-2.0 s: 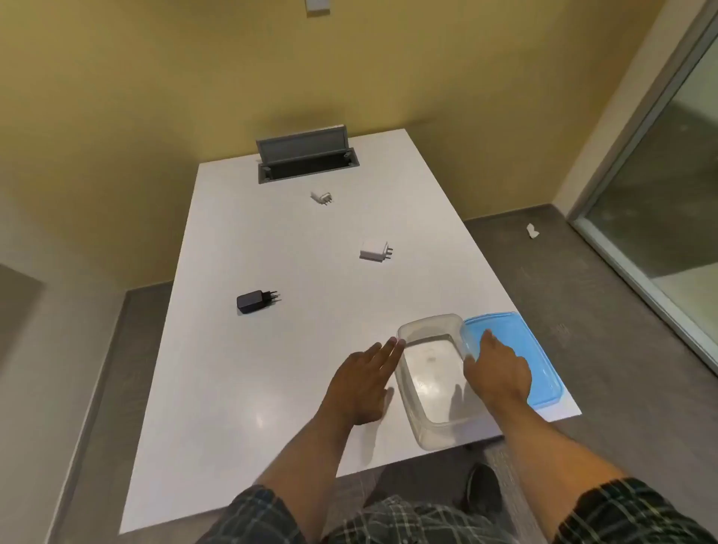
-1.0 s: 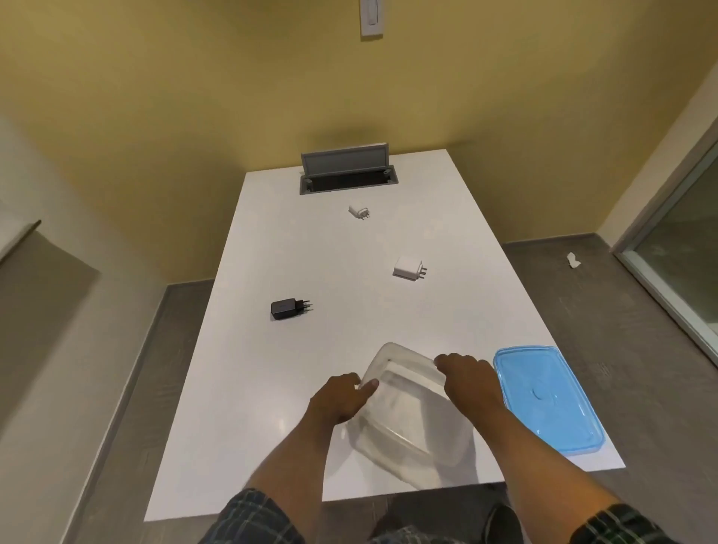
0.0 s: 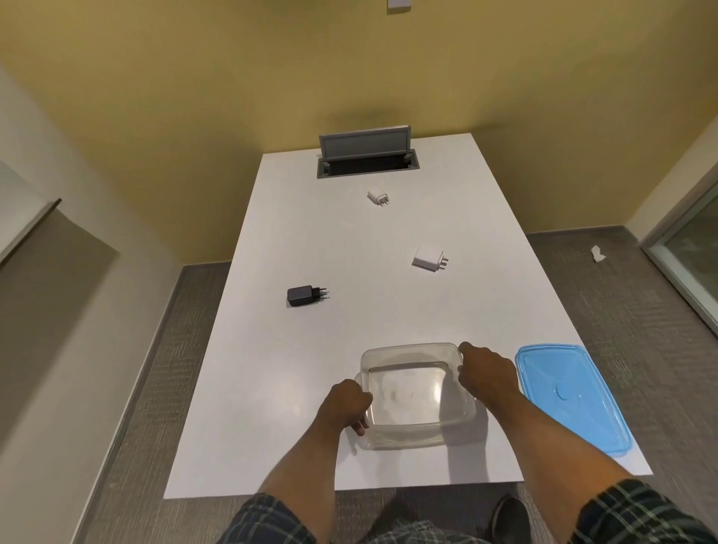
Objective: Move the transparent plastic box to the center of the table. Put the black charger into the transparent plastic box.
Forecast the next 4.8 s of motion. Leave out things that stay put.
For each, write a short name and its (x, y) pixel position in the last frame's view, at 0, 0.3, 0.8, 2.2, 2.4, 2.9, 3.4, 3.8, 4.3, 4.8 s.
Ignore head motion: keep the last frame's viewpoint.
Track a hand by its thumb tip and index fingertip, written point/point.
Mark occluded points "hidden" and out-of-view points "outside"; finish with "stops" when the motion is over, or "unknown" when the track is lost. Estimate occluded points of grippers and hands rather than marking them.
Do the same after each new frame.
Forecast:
black charger: (304, 295) (304, 295) (304, 295) (296, 294) (296, 295) (298, 296) (309, 287) (338, 302) (379, 380) (382, 407)
left hand: (363, 403)/(365, 416) (365, 370)/(354, 397) (335, 364)/(318, 339) (341, 374)/(316, 348) stops
right hand: (468, 368)/(466, 358) (467, 370)/(466, 365) (420, 323)/(427, 308) (304, 303)/(299, 281) (309, 302)/(292, 282) (313, 303)/(310, 291) (309, 296)/(316, 288) (335, 299)/(336, 305) (391, 396)/(383, 377) (395, 396)/(383, 401)

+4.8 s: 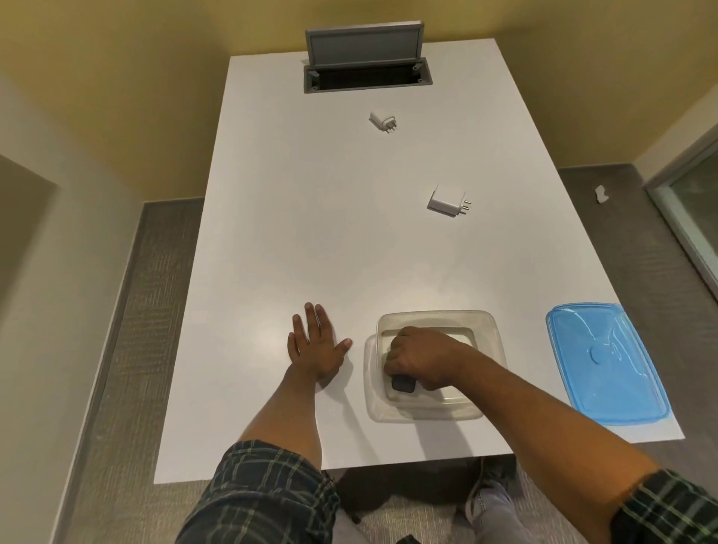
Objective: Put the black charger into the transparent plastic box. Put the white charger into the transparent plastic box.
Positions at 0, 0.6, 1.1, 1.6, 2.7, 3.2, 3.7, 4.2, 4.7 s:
black charger: (403, 379) (393, 366) stops
large white charger: (448, 200) (448, 200) (448, 200) (448, 200) (440, 200) (428, 207) (397, 260) (420, 371) (416, 383)
left hand: (349, 339)/(319, 309) (348, 340)/(319, 310) (350, 340)/(320, 309) (347, 337)/(320, 308) (359, 268)/(348, 244) (359, 268)/(349, 243) (363, 271)/(348, 243) (358, 266)/(347, 243) (357, 267)/(347, 244)
right hand: (418, 368)/(404, 373) (417, 354)/(414, 336) (409, 362)/(415, 346) (413, 357)/(419, 347) (447, 214)/(452, 181) (427, 212)/(440, 196) (399, 276)/(385, 241) (433, 347)/(398, 344) (433, 359)/(411, 368)

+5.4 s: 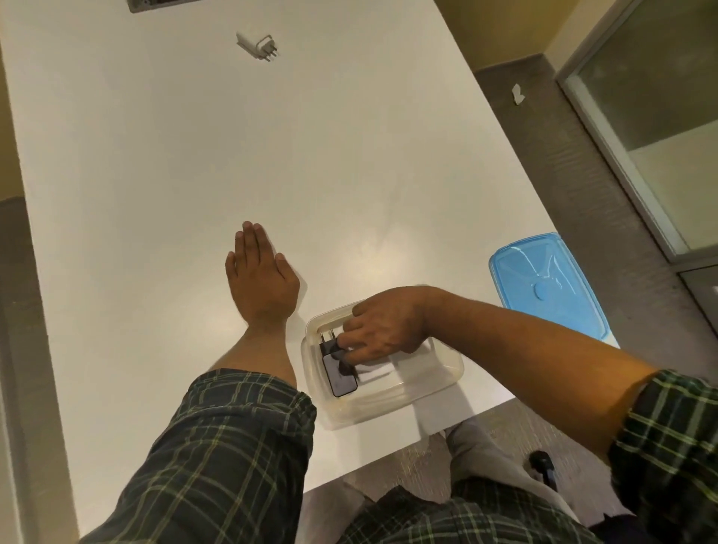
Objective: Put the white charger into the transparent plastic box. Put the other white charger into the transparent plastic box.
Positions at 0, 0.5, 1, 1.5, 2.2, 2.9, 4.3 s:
small white charger: (256, 44) (256, 44) (256, 44) (256, 44) (256, 44) hidden (345, 186)
left hand: (272, 258)/(251, 230) (276, 261)/(252, 230) (270, 249)/(251, 220) (264, 220)/(243, 191) (252, 192)/(229, 162) (254, 194)/(231, 163) (244, 245)/(230, 219)
right hand: (375, 336)/(343, 349) (322, 246)/(306, 238) (322, 178)/(314, 141) (283, 156)/(282, 91) (236, 108)/(224, 18) (236, 108)/(238, 48) (328, 131)/(335, 186)

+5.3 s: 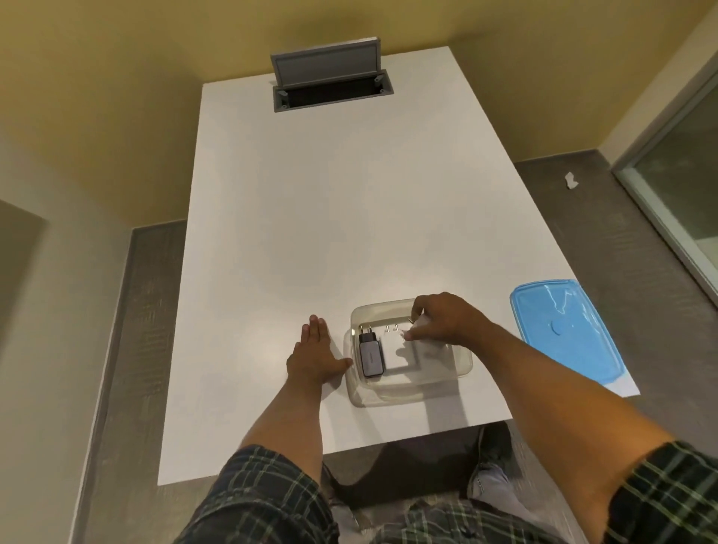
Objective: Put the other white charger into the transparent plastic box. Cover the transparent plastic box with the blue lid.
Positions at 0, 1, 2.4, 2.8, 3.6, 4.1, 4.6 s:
small white charger: (426, 333) (422, 348) (425, 349) (425, 349) (425, 349) (425, 349) hidden
blue plastic lid: (565, 329) (565, 329) (547, 327) (547, 334) (519, 277) (412, 288) (394, 330)
left hand: (349, 359)/(319, 319) (349, 360)/(320, 320) (525, 371)/(533, 340) (532, 384)/(542, 355) (506, 250)/(485, 264) (373, 289)/(379, 284) (348, 330)/(352, 347)
right hand: (406, 337)/(415, 322) (433, 331)/(427, 327) (565, 336)/(597, 313) (559, 357)/(615, 336) (558, 284)/(557, 280) (446, 333)/(441, 284) (446, 314)/(446, 305)

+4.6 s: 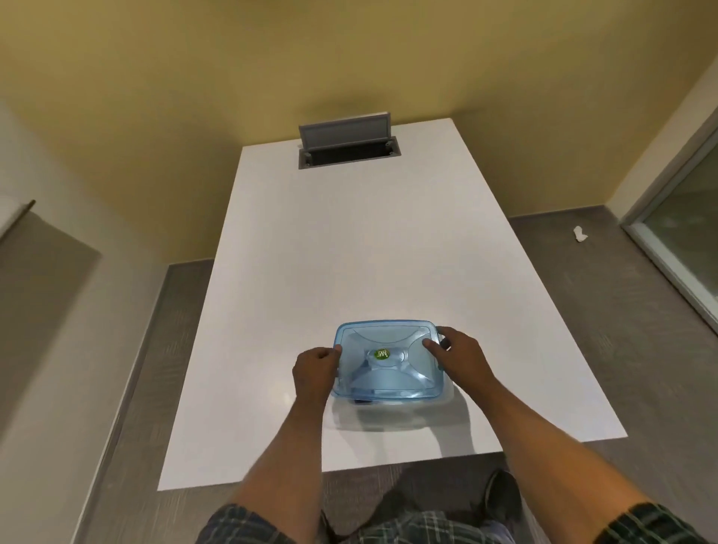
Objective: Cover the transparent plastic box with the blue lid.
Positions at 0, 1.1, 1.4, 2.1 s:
left hand: (339, 352)/(342, 367) (357, 394)/(347, 338) (353, 402)/(341, 355) (355, 401)/(337, 354)
right hand: (427, 341)/(429, 334) (428, 386)/(435, 321) (439, 405)/(436, 322) (436, 405)/(433, 320)

